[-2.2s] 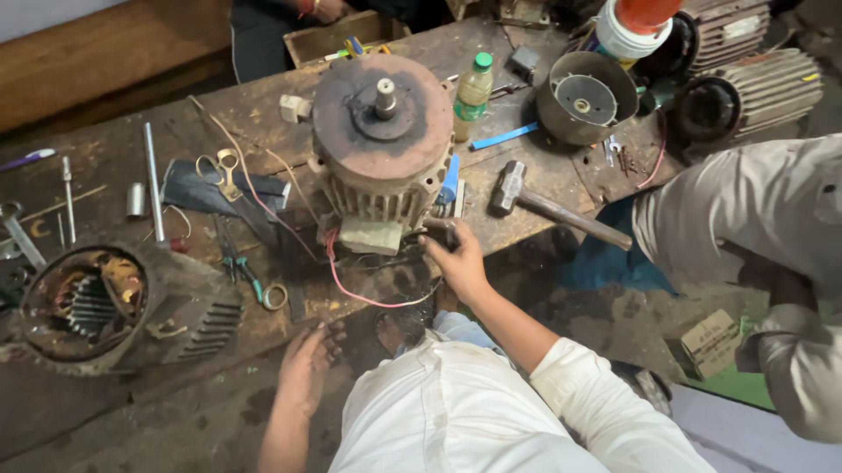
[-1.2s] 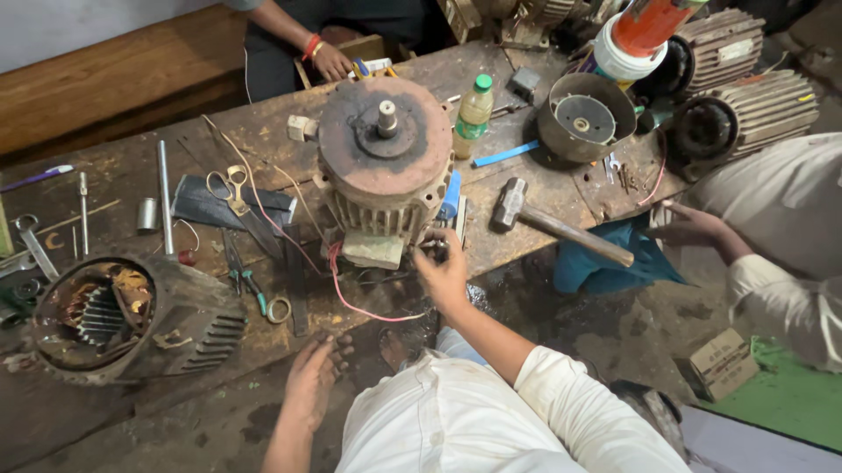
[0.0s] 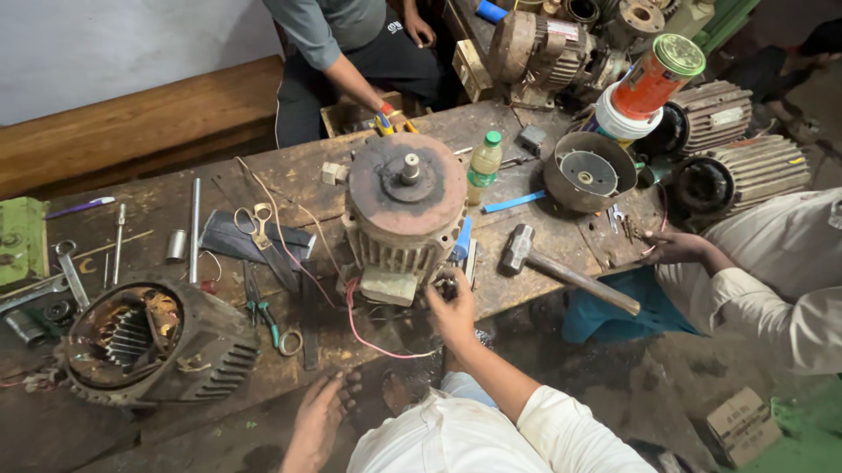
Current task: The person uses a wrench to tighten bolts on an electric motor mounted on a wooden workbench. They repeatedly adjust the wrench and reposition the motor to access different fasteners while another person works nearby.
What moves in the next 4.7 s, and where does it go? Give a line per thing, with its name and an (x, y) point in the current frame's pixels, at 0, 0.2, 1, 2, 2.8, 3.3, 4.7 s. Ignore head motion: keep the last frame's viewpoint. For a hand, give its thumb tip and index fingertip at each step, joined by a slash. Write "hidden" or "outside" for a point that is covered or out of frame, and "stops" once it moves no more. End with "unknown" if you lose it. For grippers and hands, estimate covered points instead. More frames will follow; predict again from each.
small silver open-end wrench: (445, 284) (445, 283) (442, 284) (443, 286) (446, 285) (446, 286) (420, 321)
left hand: (339, 374)/(347, 369) (339, 375)/(346, 369) (342, 381)/(351, 373) (341, 382)/(351, 374) (343, 381)/(353, 373) (350, 382)/(360, 374) (420, 286)/(418, 284)
right hand: (426, 285)/(436, 279) (427, 286)/(436, 279) (426, 287)/(436, 278) (426, 286)/(435, 278) (428, 288)/(433, 277) (428, 291)/(438, 276) (423, 317)/(420, 310)

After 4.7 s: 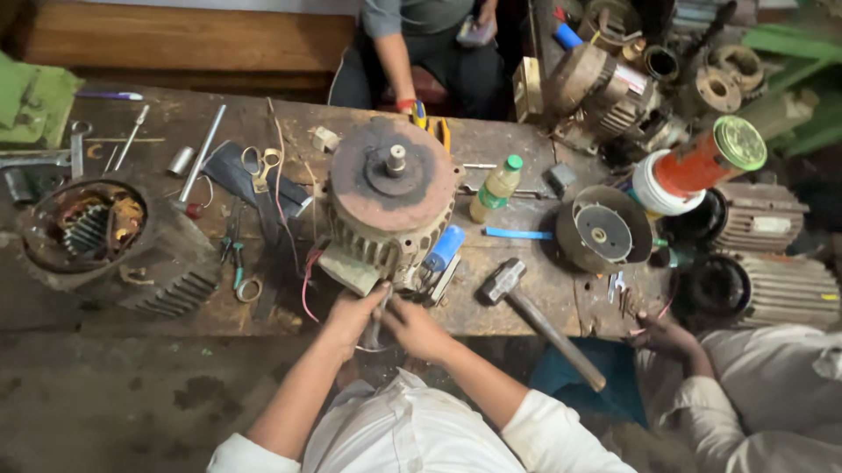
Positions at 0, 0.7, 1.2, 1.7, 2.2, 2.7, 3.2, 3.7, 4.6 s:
small silver open-end wrench: (378, 319) (402, 286) (410, 277) (396, 306) (412, 276) (393, 298) (384, 313) (374, 350) (407, 370)
right hand: (381, 316)/(382, 308) (414, 287)/(419, 296) (420, 279)/(420, 285) (403, 312)/(404, 300) (425, 281)/(418, 282) (393, 314)/(396, 313) (380, 323)/(375, 323) (368, 358)/(372, 357) (398, 374)/(404, 366)

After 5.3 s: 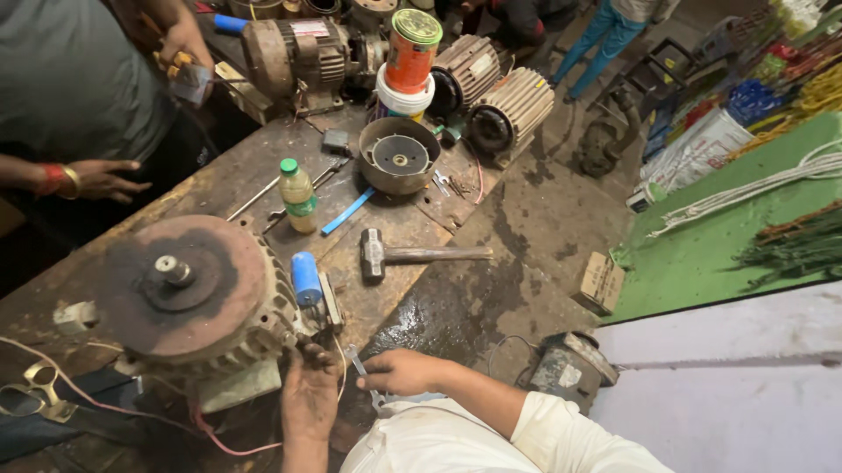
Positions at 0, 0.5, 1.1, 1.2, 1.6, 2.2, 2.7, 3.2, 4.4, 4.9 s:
small silver open-end wrench: (364, 376) (367, 374) (368, 374) (367, 373) (371, 373) (373, 373) (374, 374) (375, 374) (354, 294) (344, 296)
left hand: (289, 350)/(298, 339) (292, 349)/(304, 338) (290, 349)/(302, 335) (291, 350)/(301, 336) (290, 350)/(298, 339) (290, 350)/(301, 335) (292, 349)/(299, 336) (292, 346)/(300, 335) (278, 329)/(273, 318) (273, 328)/(269, 316)
right hand: (362, 386)/(361, 377) (362, 383)/(360, 377) (364, 384)/(363, 377) (364, 384)/(362, 376) (366, 383)/(365, 377) (367, 383)/(370, 384) (367, 382)/(375, 386) (369, 382)/(378, 387) (344, 298)/(340, 292) (338, 302)/(334, 293)

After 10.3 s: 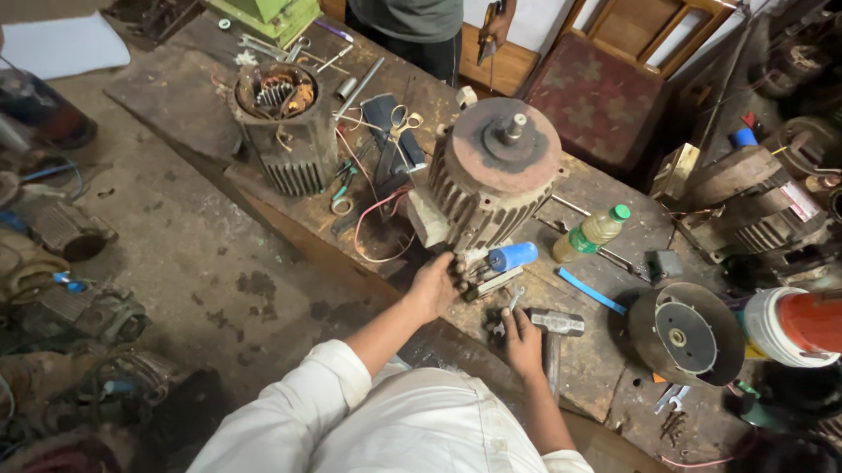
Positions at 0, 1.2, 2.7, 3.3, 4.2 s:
small silver open-end wrench: (510, 307) (507, 305) (586, 356) (685, 412) (647, 371)
pink motor lead wire: (357, 244) (357, 244) (357, 244) (357, 244) (368, 221)
left hand: (455, 243)/(465, 246) (457, 246)/(466, 243) (465, 330)/(468, 325) (411, 302)/(416, 294) (386, 245)/(392, 246)
right hand: (502, 305)/(507, 299) (501, 304)/(505, 300) (554, 357)/(569, 355) (663, 408)/(678, 416) (473, 307)/(473, 302)

